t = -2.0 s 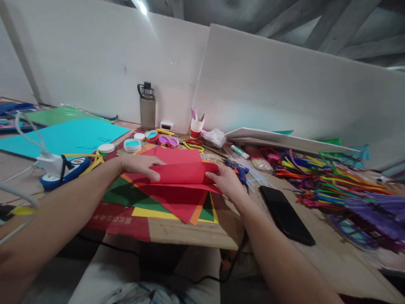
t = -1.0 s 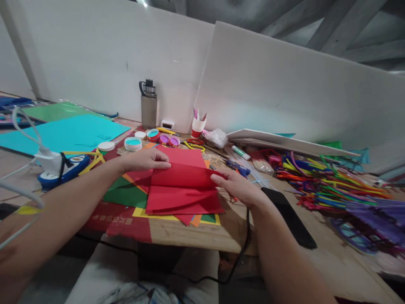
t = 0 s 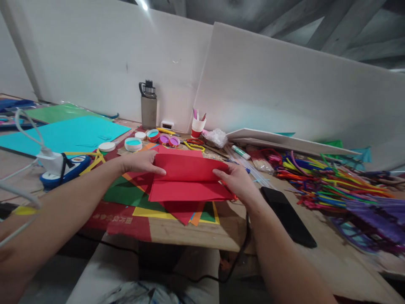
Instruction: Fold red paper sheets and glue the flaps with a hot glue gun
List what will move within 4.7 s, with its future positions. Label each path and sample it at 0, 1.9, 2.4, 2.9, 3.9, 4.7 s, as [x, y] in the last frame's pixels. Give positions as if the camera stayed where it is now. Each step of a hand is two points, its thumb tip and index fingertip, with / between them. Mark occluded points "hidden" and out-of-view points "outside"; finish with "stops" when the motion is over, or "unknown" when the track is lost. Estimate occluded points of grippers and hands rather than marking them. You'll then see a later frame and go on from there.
folded red paper: [189, 179] [186, 175] [178, 176] [185, 186] [181, 178] [182, 177]
left hand: [166, 175]/[167, 170] [165, 152]/[173, 166] [175, 163]/[172, 169] unknown
right hand: [213, 171]/[208, 170] [199, 172]/[198, 174] [197, 168]/[196, 171] [204, 186]/[201, 183] [197, 190]/[190, 175] [187, 195]/[193, 175]

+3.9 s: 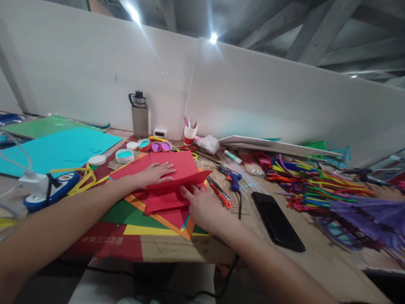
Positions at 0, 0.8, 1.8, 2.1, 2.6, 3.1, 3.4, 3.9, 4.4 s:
folded red paper: [175, 189] [180, 179] [175, 177] [170, 180] [167, 182] [167, 182] [164, 183] [175, 177] [175, 177]
blue hot glue gun: [232, 177] [232, 177] [232, 177] [232, 177] [232, 177] [232, 177] [232, 177] [232, 175] [235, 162]
left hand: [171, 179]/[176, 171] [152, 196]/[170, 177] [164, 184]/[165, 177] [163, 182]/[162, 175] [164, 181]/[165, 175] [163, 182]/[165, 176] [155, 197]/[169, 188] [155, 163]/[167, 184] [159, 181]/[170, 182]
right hand: [190, 202]/[183, 187] [180, 209]/[186, 186] [182, 196]/[184, 182] [184, 212]/[182, 190] [182, 208]/[180, 193] [180, 202]/[178, 196] [187, 192]/[185, 195] [237, 179]/[241, 185] [244, 170]/[242, 174]

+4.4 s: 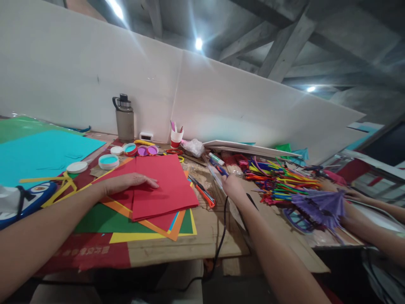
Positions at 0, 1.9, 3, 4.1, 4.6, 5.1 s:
blue hot glue gun: [218, 165] [189, 156] [190, 159] [192, 160] [192, 158] [194, 160]
long translucent glue stick: hidden [220, 167] [257, 155] [263, 159] [262, 164] [255, 173]
left hand: [146, 188]/[158, 188] [193, 172]/[196, 175] [196, 173]/[197, 178] [196, 173]/[198, 179] [199, 175]/[199, 180] [202, 178]/[202, 180]
right hand: [225, 173]/[224, 176] [221, 172]/[223, 170] [235, 154]/[234, 156] [230, 157]/[228, 157] [224, 155]/[223, 161] [197, 165]/[195, 170]

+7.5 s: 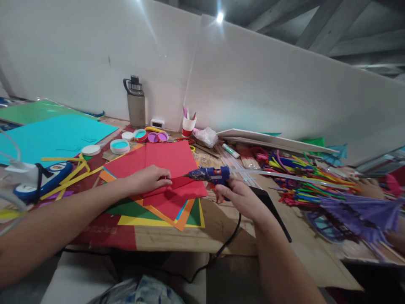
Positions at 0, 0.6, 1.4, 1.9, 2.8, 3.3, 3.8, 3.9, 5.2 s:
folded red paper: [176, 182] [176, 182] [178, 182] [177, 181] [176, 181] [175, 179] [170, 177] [169, 176] [167, 183]
blue hot glue gun: [213, 176] [211, 185] [210, 178] [210, 177] [219, 178] [219, 178] [214, 180] [212, 180] [206, 177]
long translucent glue stick: [291, 177] [294, 178] [309, 199] [310, 197] [308, 194] [308, 190] [302, 188] [299, 182] [301, 184]
left hand: [172, 182]/[169, 185] [168, 178]/[167, 178] [172, 175]/[170, 178] [172, 174]/[169, 177] [172, 174]/[169, 177] [170, 173]/[167, 175] [164, 170]/[160, 172] [164, 169]/[160, 172] [225, 171]/[222, 172]
right hand: [215, 184]/[216, 190] [214, 192]/[215, 197] [212, 186]/[212, 186] [211, 183]/[211, 182] [220, 184]/[222, 188] [220, 183]/[221, 187] [217, 186]/[219, 192] [215, 186]/[217, 192] [207, 181]/[205, 177]

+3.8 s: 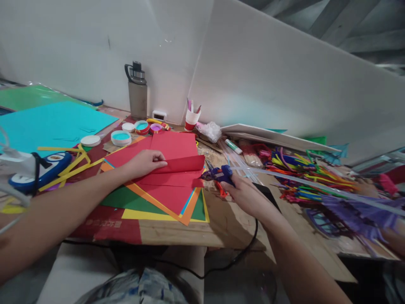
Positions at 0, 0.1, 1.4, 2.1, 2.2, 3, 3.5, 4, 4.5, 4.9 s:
folded red paper: [173, 171] [173, 170] [173, 177] [173, 177] [173, 177] [170, 171] [169, 172] [163, 177] stops
blue hot glue gun: [219, 175] [217, 175] [211, 171] [211, 172] [212, 171] [197, 171] stops
long translucent glue stick: [313, 186] [310, 179] [313, 181] [313, 144] [311, 123] [294, 159] [293, 164] [292, 154] [294, 176] [297, 163]
left hand: [168, 163]/[163, 165] [168, 163]/[163, 165] [233, 166]/[229, 167] [212, 166]/[211, 154] [188, 177]/[188, 159] [161, 164]/[158, 164] [160, 164]/[158, 164] [213, 163]/[214, 165] [213, 167]/[207, 164] [207, 163]/[206, 156]
right hand: [222, 181]/[224, 187] [220, 181]/[222, 187] [212, 176]/[210, 172] [214, 177]/[212, 177] [216, 178]/[216, 179] [200, 178]/[199, 180] [200, 179]/[199, 177] [196, 178]/[195, 178] [197, 178]/[194, 173] [199, 178]/[196, 176]

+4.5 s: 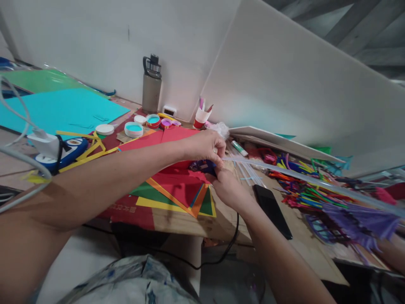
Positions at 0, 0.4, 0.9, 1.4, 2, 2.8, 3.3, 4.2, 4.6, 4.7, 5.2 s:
folded red paper: [176, 168] [176, 168] [182, 164] [183, 166] [182, 166] [182, 166] [182, 165] [183, 165] [183, 166] [183, 165] [182, 176]
blue hot glue gun: [206, 167] [206, 167] [208, 166] [217, 170] [223, 173] [225, 173] [228, 174] [230, 177] [224, 176] stops
long translucent glue stick: [307, 178] [311, 166] [302, 174] [308, 175] [313, 176] [316, 179] [318, 180] [322, 179] [319, 172] [320, 173] [321, 165]
left hand: [226, 164]/[220, 161] [222, 159]/[219, 153] [172, 155]/[168, 156] [175, 158]/[169, 158] [174, 158]/[168, 159] [174, 159]/[168, 159] [174, 158]/[167, 159] [174, 158]/[167, 159] [174, 158]/[167, 159] [174, 158]/[168, 159] [246, 165]/[246, 169]
right hand: [207, 173]/[204, 168] [209, 174]/[206, 172] [210, 172]/[209, 173] [217, 176]/[216, 175] [225, 180]/[224, 182] [227, 180]/[226, 182] [229, 179]/[229, 183] [233, 184]/[237, 192] [227, 182]/[230, 190] [227, 183]/[231, 190] [228, 182]/[226, 183]

